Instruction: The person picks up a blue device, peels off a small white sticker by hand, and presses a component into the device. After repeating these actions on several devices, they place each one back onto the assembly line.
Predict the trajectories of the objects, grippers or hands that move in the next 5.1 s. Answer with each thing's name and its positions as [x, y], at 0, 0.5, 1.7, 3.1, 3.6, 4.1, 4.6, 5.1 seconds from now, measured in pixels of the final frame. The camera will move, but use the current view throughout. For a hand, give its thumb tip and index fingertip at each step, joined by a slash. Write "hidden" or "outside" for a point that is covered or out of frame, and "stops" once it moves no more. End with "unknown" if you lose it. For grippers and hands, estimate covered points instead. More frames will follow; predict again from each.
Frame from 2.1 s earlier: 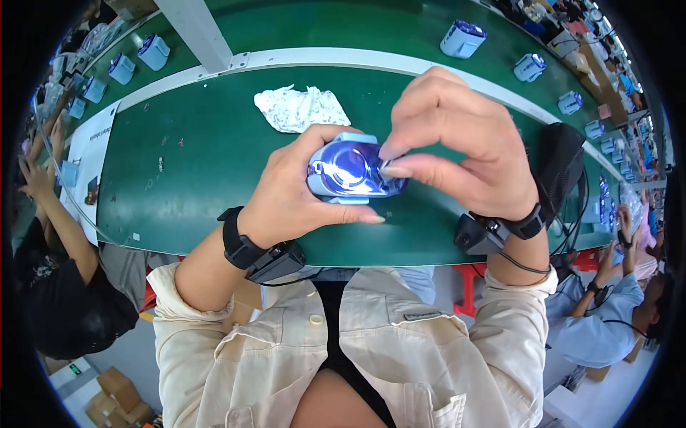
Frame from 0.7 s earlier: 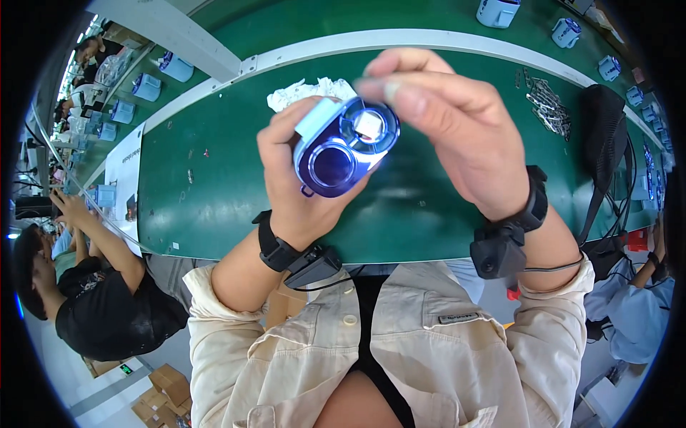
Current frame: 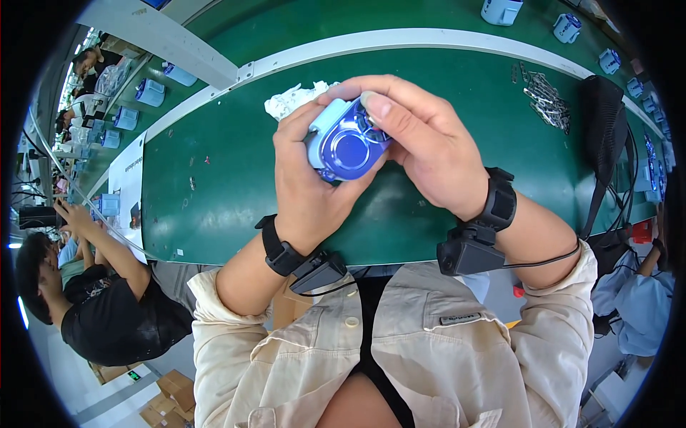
light blue device with purple top: [346, 140] [365, 201] [365, 199] [381, 109] outside outside stops
light blue device with purple top: [179, 73] [179, 73] [179, 73] [179, 73] [179, 73] [179, 73] [165, 81] [321, 211]
left hand: [371, 161]/[313, 111] [386, 225]/[351, 143] [389, 218]/[369, 146] [375, 206]/[278, 127] outside/[118, 392] [157, 390]/[157, 404] [110, 342]/[114, 273] [319, 264]/[258, 143]
right hand: [373, 100]/[329, 97] [419, 170]/[372, 149] [421, 193]/[412, 169] [366, 147]/[373, 49] outside [280, 7]/outside [242, 27]/outside [342, 249]/[241, 130]

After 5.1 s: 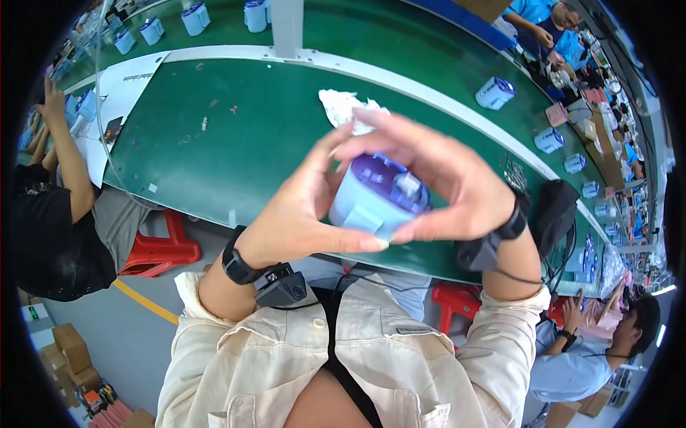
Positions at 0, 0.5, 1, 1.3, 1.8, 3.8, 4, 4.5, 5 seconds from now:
light blue device with purple top: [377, 198] [397, 248] [404, 236] [403, 240] [393, 237] [400, 272] [397, 269] stops
left hand: [374, 238]/[343, 119] [405, 298]/[407, 215] [390, 232]/[399, 201] [381, 229]/[404, 207] [382, 236]/[393, 207] [410, 276]/[417, 229] [406, 274]/[412, 226] [410, 280]/[408, 226] [412, 280]/[412, 226]
right hand: [399, 231]/[367, 103] [444, 268]/[448, 238] [428, 241]/[436, 234] [437, 233]/[441, 227] [440, 234]/[445, 217] [416, 265]/[417, 223] [416, 261]/[403, 211] [407, 263]/[392, 214] [411, 259]/[396, 213]

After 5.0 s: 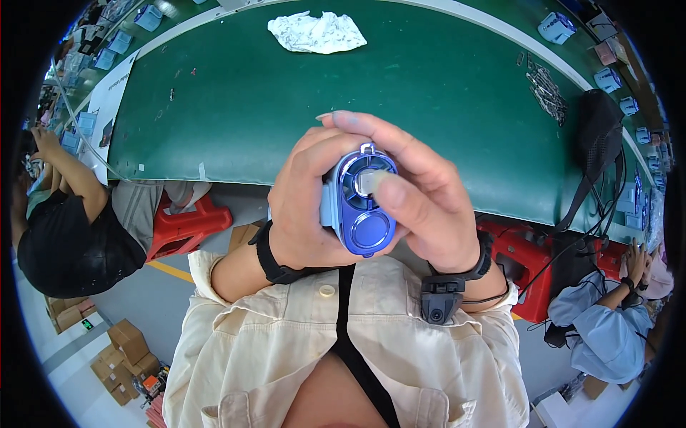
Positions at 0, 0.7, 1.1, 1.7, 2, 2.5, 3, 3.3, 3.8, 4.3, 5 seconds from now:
light blue device with purple top: [361, 201] [369, 196] [355, 183] [353, 194] [354, 195] [355, 190] [363, 190] [365, 188] [358, 185] [367, 212] [361, 208]
left hand: [402, 214]/[364, 135] [402, 207]/[370, 134] [398, 220]/[359, 121] [397, 206]/[356, 126] [395, 207]/[355, 125] [395, 203]/[358, 124] [391, 203]/[368, 132] [393, 206]/[370, 129] [394, 215]/[364, 125] [393, 226]/[382, 154] [392, 228]/[380, 151]
right hand: [370, 181]/[342, 121] [371, 176]/[348, 118] [404, 151]/[398, 106] [386, 176]/[388, 158] [380, 173]/[384, 153] [391, 184]/[383, 153] [398, 176]/[395, 152] [398, 178]/[397, 153] [402, 173]/[393, 122] [370, 208]/[334, 131] [375, 195]/[346, 129]

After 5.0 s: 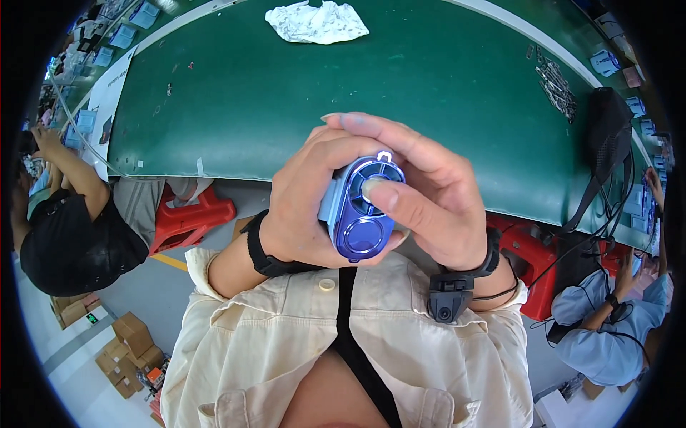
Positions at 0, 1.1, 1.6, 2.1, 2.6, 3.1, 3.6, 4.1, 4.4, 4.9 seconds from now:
light blue device with purple top: [362, 208] [356, 213] [407, 107] outside outside stops
light blue device with purple top: hidden hidden outside outside outside outside outside [374, 17] [392, 54] [375, 48]
left hand: [395, 227]/[383, 147] [392, 233]/[379, 151] [428, 162]/[412, 49] [360, 7]/outside [333, 3]/outside [384, 56]/outside [374, 57]/outside [391, 86]/[393, 9] [394, 105]/[407, 23] [383, 82]/[371, 8]
right hand: [378, 195]/[347, 124] [382, 208]/[347, 126] [402, 117]/[375, 41] outside outside outside [409, 28]/outside [430, 73]/[408, 14] [448, 56]/[442, 17] [404, 42]/[422, 38]

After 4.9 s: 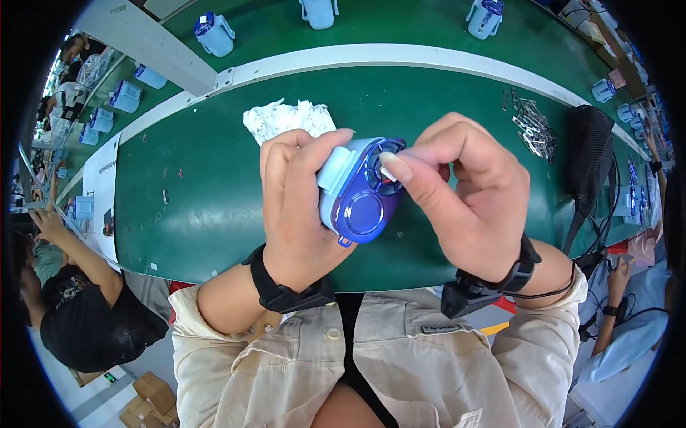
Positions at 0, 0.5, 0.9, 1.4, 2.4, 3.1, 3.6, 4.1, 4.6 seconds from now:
light blue device with purple top: [360, 189] [352, 185] [365, 207] [364, 200] [426, 1] [483, 10] stops
light blue device with purple top: [318, 11] [318, 11] [318, 11] [318, 11] [318, 11] [384, 3] [340, 145] [359, 179] [359, 181]
left hand: [371, 192]/[349, 132] [357, 183]/[334, 132] [370, 197]/[345, 145] [378, 197]/[348, 146] [384, 189]/[314, 100] [378, 171]/[309, 91] [377, 186]/[320, 92] [385, 195]/[338, 113] [386, 202]/[340, 125]
right hand: [387, 175]/[404, 168] [389, 177]/[399, 169] [392, 189]/[360, 144] [390, 186]/[338, 155] outside [380, 9]/outside [407, 178]/[374, 102] [401, 168]/[397, 142] [395, 162]/[394, 146]

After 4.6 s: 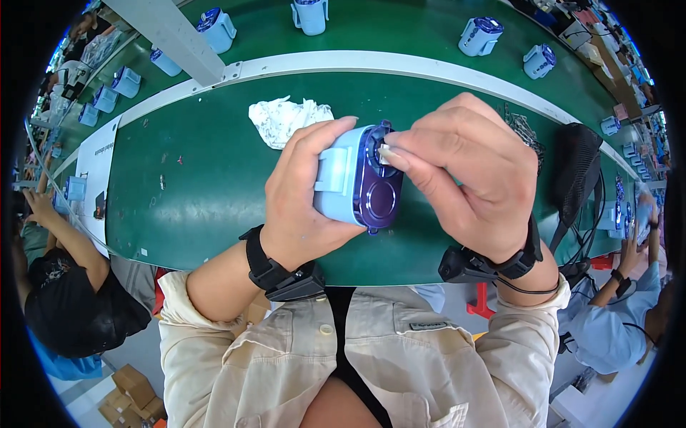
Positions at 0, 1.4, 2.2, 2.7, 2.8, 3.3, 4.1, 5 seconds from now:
light blue device with purple top: [359, 177] [339, 176] [333, 172] [336, 163] [338, 165] [334, 160] [304, 189] [315, 188]
left hand: [382, 198]/[349, 120] [401, 188]/[380, 117] [369, 190]/[337, 112] [368, 200]/[339, 116] [367, 206]/[338, 123] [368, 200]/[344, 118] [381, 218]/[361, 128] [342, 224]/[336, 141]
right hand: [399, 156]/[400, 140] [408, 129]/[386, 109] [368, 154]/[362, 131] [361, 140]/[350, 111] [368, 133]/[338, 113] [353, 135]/[324, 125] [364, 154]/[351, 126] [343, 174]/[314, 142]

